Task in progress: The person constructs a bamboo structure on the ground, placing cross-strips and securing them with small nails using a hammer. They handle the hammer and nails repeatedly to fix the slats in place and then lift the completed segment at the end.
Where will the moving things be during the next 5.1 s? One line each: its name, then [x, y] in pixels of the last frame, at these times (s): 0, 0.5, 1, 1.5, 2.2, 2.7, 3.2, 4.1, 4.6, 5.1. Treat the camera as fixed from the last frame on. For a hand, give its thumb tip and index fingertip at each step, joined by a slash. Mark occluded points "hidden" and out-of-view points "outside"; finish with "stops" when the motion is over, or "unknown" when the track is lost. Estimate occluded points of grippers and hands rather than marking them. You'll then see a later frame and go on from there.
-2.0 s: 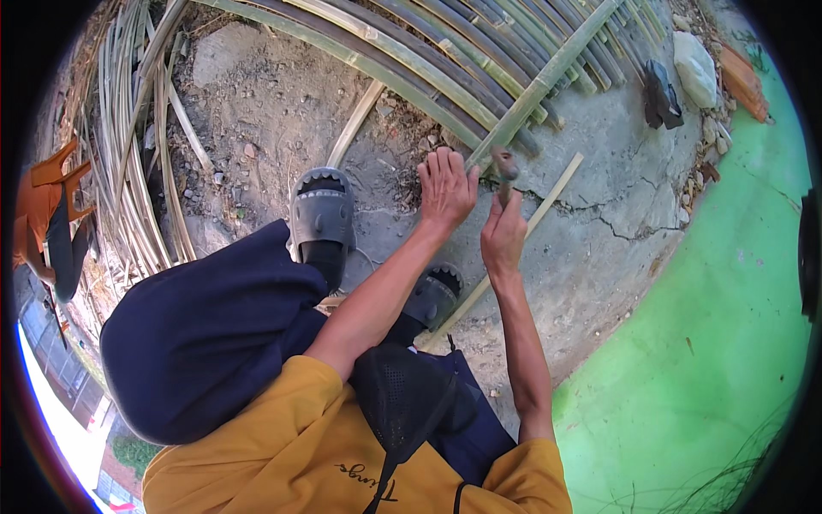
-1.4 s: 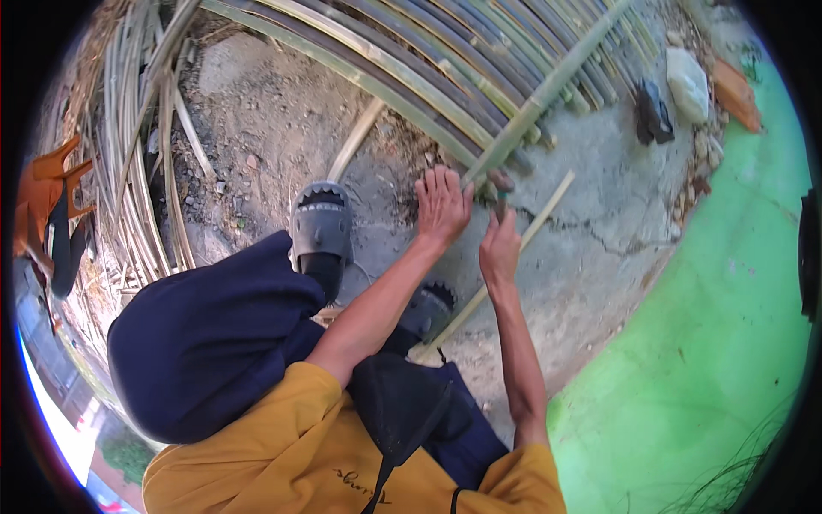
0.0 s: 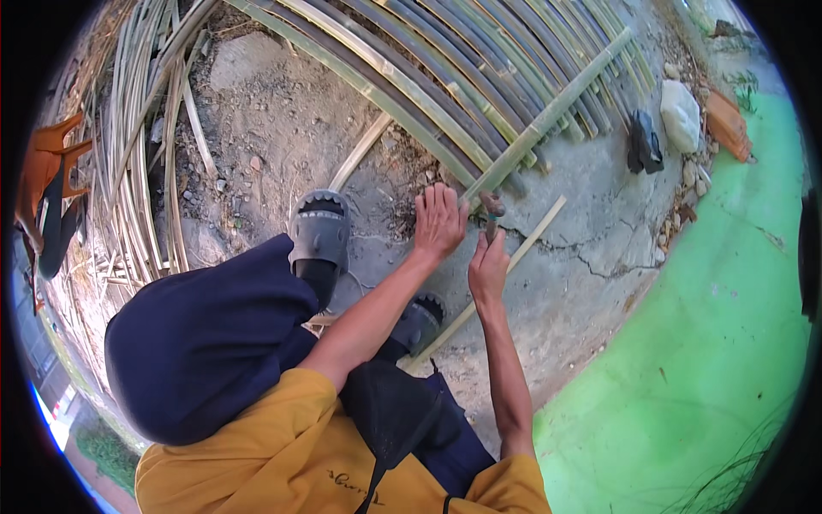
hammer with teal handle: [491, 231] [511, 247] [521, 237] [519, 240] [518, 207] [522, 203] [534, 209] [502, 239] [497, 233] [509, 226]
left hand: [468, 200]/[453, 195] [480, 194]/[459, 190] [484, 191]/[475, 188] [485, 189]/[477, 184] [461, 210]/[442, 199] stops
right hand: [483, 231]/[488, 227] [504, 236]/[503, 240] [515, 226]/[512, 230] [513, 229]/[510, 232] [515, 205]/[516, 199] [519, 205]/[521, 207] [515, 210]/[519, 214] [501, 229]/[505, 224] [494, 226]/[498, 224] [502, 217]/[505, 215]

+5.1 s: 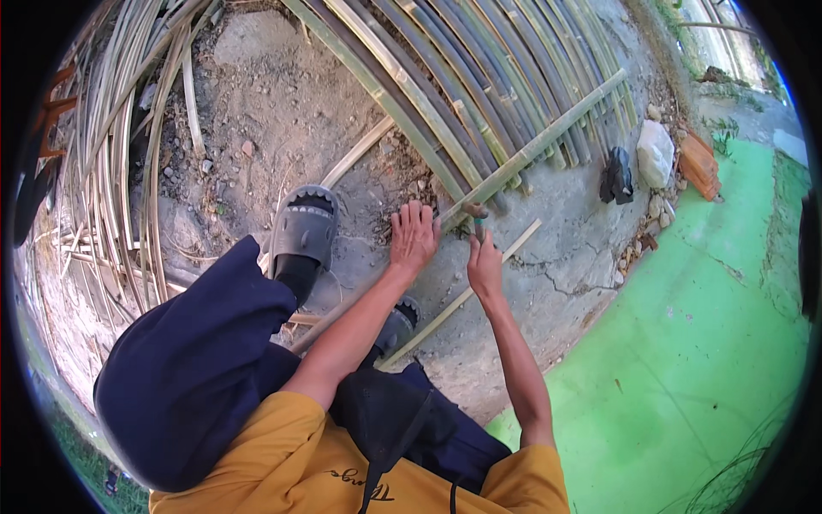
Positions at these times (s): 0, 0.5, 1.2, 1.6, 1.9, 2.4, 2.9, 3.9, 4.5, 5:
hammer with teal handle: [480, 240] [482, 242] [525, 338] [463, 364] [451, 360] [450, 359] [449, 363] [508, 331] [499, 338] [499, 338]
left hand: [434, 219]/[423, 213] [434, 218]/[423, 213] [466, 212]/[441, 191] [476, 203]/[460, 189] [471, 192]/[448, 179] [469, 195]/[452, 185] [464, 194]/[451, 189] [410, 160]/[411, 150] outside outside
right hand: [475, 231]/[477, 230] [477, 232]/[478, 230] [501, 317]/[504, 321] [451, 346]/[451, 352] [440, 336]/[440, 342] [442, 352]/[443, 356] [435, 352]/[436, 356] [497, 307]/[507, 306] [559, 244]/[561, 238] [511, 312]/[515, 305]

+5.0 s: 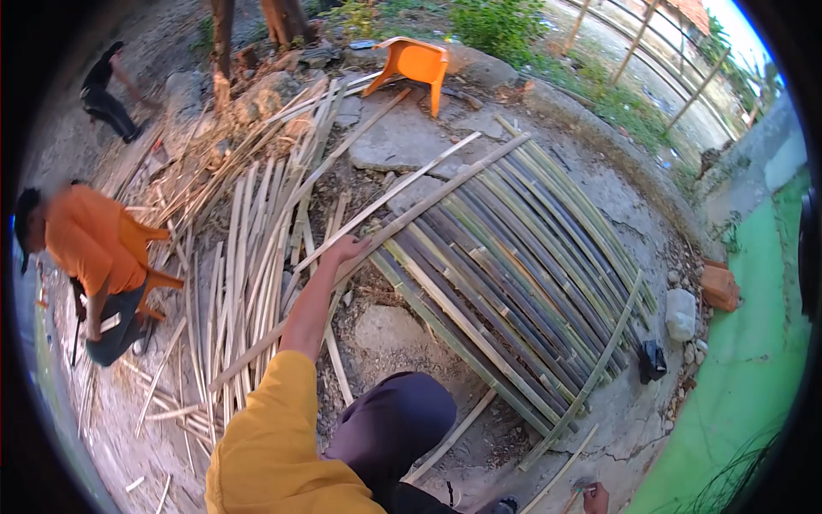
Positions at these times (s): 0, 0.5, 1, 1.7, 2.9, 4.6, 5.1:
bamboo slat panel: [514, 270] [514, 270] [514, 270] [514, 270] [545, 274] [640, 259] [665, 250]
left hand: [368, 239]/[356, 245] [380, 234]/[385, 244] [373, 222]/[376, 234] [380, 231]/[380, 243] [378, 213]/[354, 232] [316, 58]/[314, 51] [352, 32]/[341, 29]
right hand: [583, 486]/[587, 480] outside outside [531, 478]/[537, 480] [571, 439]/[556, 443] outside outside

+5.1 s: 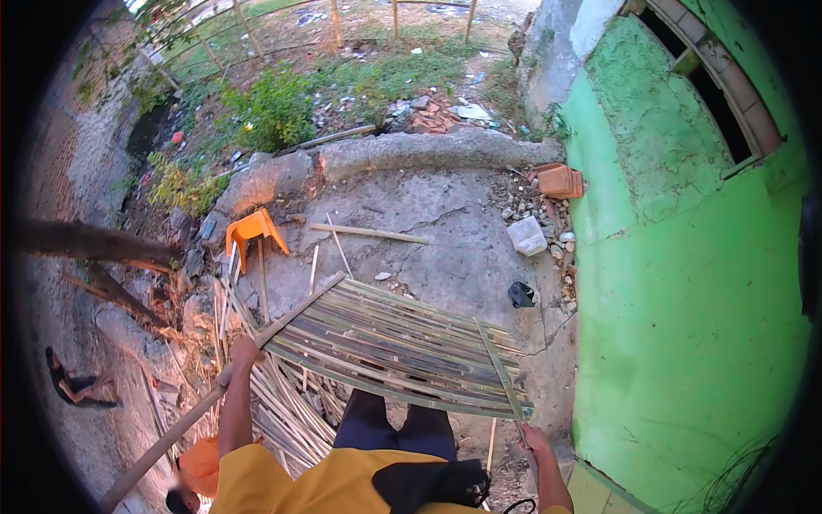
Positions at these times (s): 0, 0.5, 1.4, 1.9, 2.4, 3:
bamboo slat panel: [396, 347] [398, 325] [460, 354] [453, 355] [455, 347] [438, 326]
left hand: [261, 353]/[251, 346] [278, 253]/[279, 242] [439, 172]/[441, 176] [444, 212]/[449, 215] [508, 257]/[510, 251] [453, 318]/[438, 302]
right hand: [522, 419]/[517, 432] [498, 434]/[492, 443] [446, 483]/[443, 483] [433, 494]/[426, 498] [448, 480]/[439, 485] [457, 474]/[445, 478]

